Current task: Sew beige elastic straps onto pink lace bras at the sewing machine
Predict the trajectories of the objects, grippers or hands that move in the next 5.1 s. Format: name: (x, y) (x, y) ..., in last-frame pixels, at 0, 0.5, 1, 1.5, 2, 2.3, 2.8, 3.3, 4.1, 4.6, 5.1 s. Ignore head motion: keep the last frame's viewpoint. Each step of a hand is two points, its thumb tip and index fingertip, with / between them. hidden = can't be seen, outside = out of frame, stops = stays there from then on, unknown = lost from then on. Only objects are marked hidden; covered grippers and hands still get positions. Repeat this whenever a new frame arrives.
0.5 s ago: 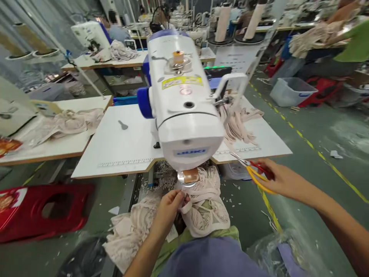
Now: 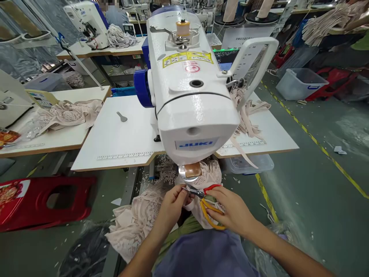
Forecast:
pink lace bra: (205, 192) (202, 192) (202, 192) (211, 194) (214, 197) (214, 200) (211, 182) (210, 182) (207, 182) (196, 183) (197, 183)
red and yellow handled scissors: (209, 201) (211, 206) (209, 204) (219, 141) (228, 133) stops
left hand: (191, 189)/(192, 192) (188, 183)/(185, 194) (185, 182)/(185, 192) (184, 186)/(188, 187) (206, 201)/(206, 206) (198, 183)/(199, 192) (190, 175)/(191, 171) (188, 174)/(189, 171) (184, 175)/(184, 173) (182, 174)/(185, 175) (178, 175)/(183, 171)
right hand: (209, 207)/(203, 195) (212, 214)/(206, 198) (210, 207)/(203, 195) (220, 144)/(220, 140) unknown

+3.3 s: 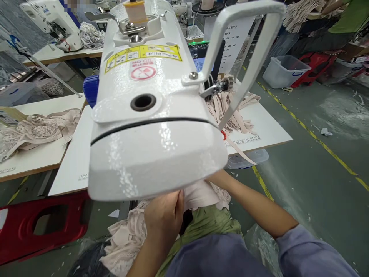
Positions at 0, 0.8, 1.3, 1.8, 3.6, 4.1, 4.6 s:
pink lace bra: (205, 195) (202, 196) (188, 203) (190, 200) hidden hidden (213, 211)
beige elastic strap: (240, 152) (240, 152) (240, 152) (240, 152) (240, 152) (239, 148) (237, 139)
left hand: (180, 191)/(181, 185) (174, 193)/(175, 188) (171, 194)/(176, 192) (166, 197)/(172, 189) unknown

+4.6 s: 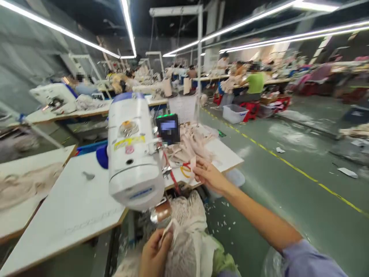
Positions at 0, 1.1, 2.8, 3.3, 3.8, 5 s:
pink lace bra: (187, 235) (180, 239) (175, 245) (175, 244) (175, 229) (178, 219)
beige elastic strap: (192, 169) (171, 228) hidden hidden hidden hidden
left hand: (173, 234)/(175, 237) (168, 241)/(171, 238) (157, 221)/(162, 212) (158, 220)/(162, 213) (157, 223)/(161, 223) (171, 227)/(163, 212)
right hand: (189, 168)/(187, 165) (167, 222)/(164, 230) unknown

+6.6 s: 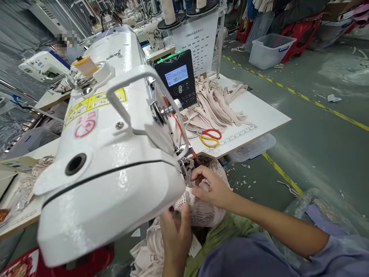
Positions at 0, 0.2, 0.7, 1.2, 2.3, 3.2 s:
pink lace bra: (202, 204) (203, 202) (208, 202) (220, 212) (220, 223) (219, 228)
beige elastic strap: hidden hidden (192, 189) (192, 200) (199, 221) (201, 226)
left hand: (183, 202)/(173, 194) (184, 201)/(173, 196) (188, 199)/(172, 195) (188, 217)/(172, 204) (198, 223)/(204, 233) (196, 225)/(205, 238)
right hand: (190, 190)/(192, 180) (190, 190)/(193, 181) (192, 190)/(194, 181) (198, 198)/(197, 192) (206, 238)/(210, 236) (207, 240)/(216, 239)

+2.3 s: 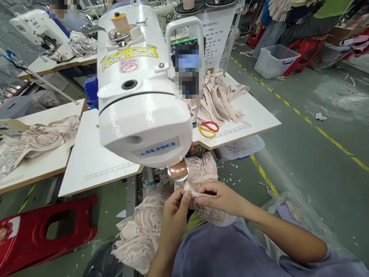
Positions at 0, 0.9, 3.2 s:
beige elastic strap: (190, 190) (192, 193) (200, 188)
left hand: (189, 190)/(193, 200) (188, 191)/(193, 204) (201, 185)/(198, 207)

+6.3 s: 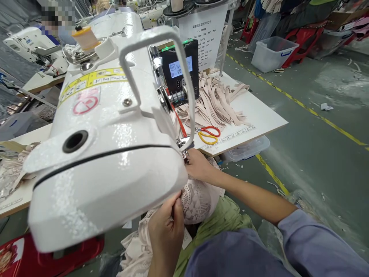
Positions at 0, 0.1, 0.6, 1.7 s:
pink lace bra: (198, 200) (199, 199) (203, 206) (212, 217)
beige elastic strap: hidden hidden (180, 191) (196, 217)
left hand: (177, 199)/(181, 192) (177, 200)/(181, 192) (179, 203)/(175, 202) (196, 220)/(202, 233)
right hand: (175, 163)/(174, 164) (176, 163)/(174, 164) (189, 191)/(188, 183) (202, 227)/(199, 224)

